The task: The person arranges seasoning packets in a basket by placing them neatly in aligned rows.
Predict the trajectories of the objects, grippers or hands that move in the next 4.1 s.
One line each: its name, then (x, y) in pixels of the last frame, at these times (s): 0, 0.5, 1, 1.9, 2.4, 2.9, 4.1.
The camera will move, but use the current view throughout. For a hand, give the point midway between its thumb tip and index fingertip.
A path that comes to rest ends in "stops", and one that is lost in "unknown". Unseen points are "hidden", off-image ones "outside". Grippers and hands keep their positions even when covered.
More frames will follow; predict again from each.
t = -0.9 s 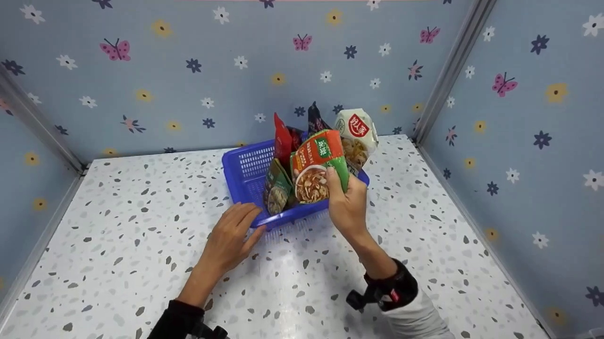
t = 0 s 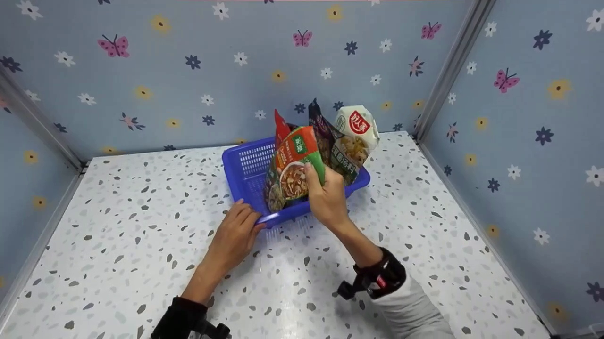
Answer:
orange and green seasoning packet: (297, 165) (263, 171) (257, 181) (260, 187) (256, 186) (262, 187) (256, 187)
right hand: (296, 162) (263, 167) (255, 176) (262, 187) (257, 187) (266, 187) (260, 188)

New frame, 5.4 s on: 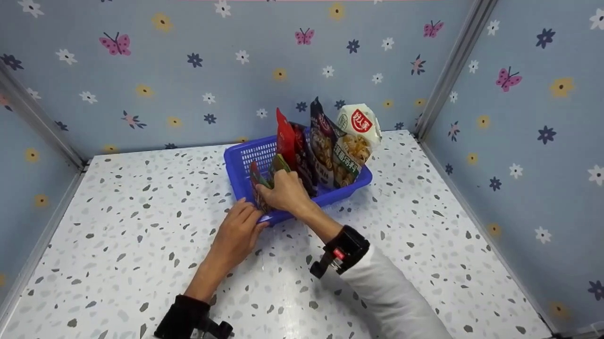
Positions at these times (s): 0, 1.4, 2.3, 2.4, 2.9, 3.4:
right hand: (259, 185) (276, 182) (272, 184) (273, 184) (289, 180) (320, 193)

